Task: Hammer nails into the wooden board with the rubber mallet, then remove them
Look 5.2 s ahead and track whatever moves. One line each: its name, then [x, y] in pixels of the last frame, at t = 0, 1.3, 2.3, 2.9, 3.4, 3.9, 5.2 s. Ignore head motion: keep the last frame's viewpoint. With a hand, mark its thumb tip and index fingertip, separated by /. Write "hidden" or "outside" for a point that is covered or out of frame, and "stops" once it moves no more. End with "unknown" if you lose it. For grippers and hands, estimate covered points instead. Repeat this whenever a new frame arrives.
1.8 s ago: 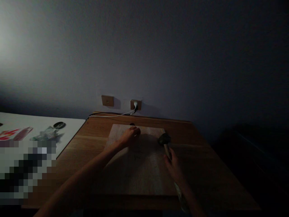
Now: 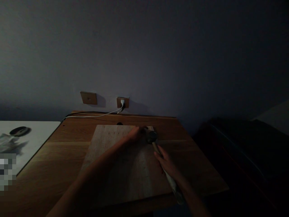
rubber mallet: [156, 148] [156, 147] [156, 147] [156, 147] [157, 147] [152, 139] hidden
left hand: [143, 134]/[147, 130] [125, 151]/[127, 147] [136, 132]/[139, 136] [138, 133]/[142, 134] [136, 134]/[139, 133] [136, 134]/[140, 131] [132, 133]/[136, 131]
right hand: [154, 152]/[154, 146] [154, 149]/[154, 144] [154, 148]/[154, 144] [154, 148]/[154, 145] [153, 148]/[154, 144] [150, 142]/[149, 138] unknown

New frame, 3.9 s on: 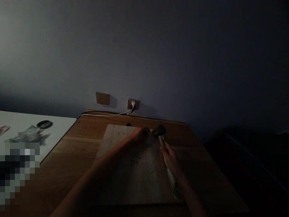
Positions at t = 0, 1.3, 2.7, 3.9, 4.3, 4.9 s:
rubber mallet: [162, 143] hidden [154, 146] [156, 153] [156, 153] [153, 146]
left hand: [145, 136]/[149, 133] [141, 134]/[145, 134] [140, 135]/[143, 129] [134, 133]/[139, 137] [136, 134]/[141, 134] [135, 134]/[140, 129]

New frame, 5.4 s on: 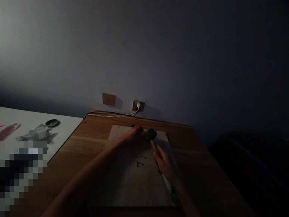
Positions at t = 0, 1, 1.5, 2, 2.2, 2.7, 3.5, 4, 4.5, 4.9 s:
rubber mallet: [154, 148] [160, 155] [158, 152] [149, 142] [154, 149] [155, 153] [155, 153] [154, 153] [149, 147] [141, 142]
small metal nail: hidden [137, 157] [137, 157] [137, 157] [137, 151] [136, 139] [133, 134] stops
small metal nail: hidden hidden hidden hidden hidden hidden hidden [142, 164] [142, 164] [142, 158]
left hand: [140, 137]/[143, 132] [135, 135]/[138, 134] [135, 136]/[138, 134] [134, 136]/[138, 130] [135, 143]/[137, 141] [131, 142]/[134, 143] [129, 134]/[131, 138] [131, 134]/[136, 133] [130, 136]/[134, 132] [131, 135]/[133, 129]
right hand: [153, 151]/[152, 145] [158, 158]/[157, 151] [157, 155]/[156, 148] [145, 145]/[145, 139] [152, 151]/[151, 144] [153, 156]/[152, 149] [152, 156]/[152, 149] [152, 156]/[152, 149] [147, 149]/[146, 143] [139, 144]/[138, 138]

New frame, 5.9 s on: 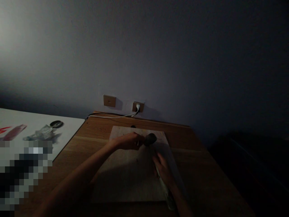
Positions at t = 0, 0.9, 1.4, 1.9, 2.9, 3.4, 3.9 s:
rubber mallet: [154, 152] [149, 148] [140, 142] [150, 154] [150, 153] [150, 154] [133, 140]
small metal nail: [139, 143] [129, 132] [128, 132] [131, 136] stops
small metal nail: [138, 162] [138, 162] [138, 162] [133, 151] [125, 133] [124, 133] [122, 132]
left hand: [136, 147]/[140, 147] [127, 135]/[131, 131] [126, 135]/[128, 129] [135, 164]/[137, 164] [122, 135]/[126, 133] [122, 135]/[124, 133] [123, 136]/[125, 129]
right hand: [152, 154]/[150, 150] [146, 151]/[146, 144] [137, 144]/[137, 138] [148, 156]/[147, 149] [148, 156]/[147, 150] [147, 156]/[148, 150] [129, 141]/[129, 136]

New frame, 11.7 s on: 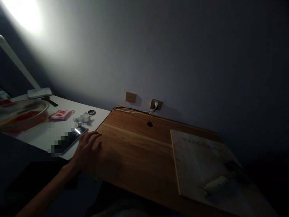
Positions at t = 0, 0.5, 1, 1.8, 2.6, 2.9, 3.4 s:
light wooden board: [210, 166] [211, 169] [194, 161] [153, 152] stops
left hand: [100, 142]/[101, 135] [188, 205]/[191, 187] [168, 184]/[174, 174] [123, 158]/[128, 158] [136, 127]/[138, 127] [137, 127]/[139, 127] [138, 126]/[140, 127]

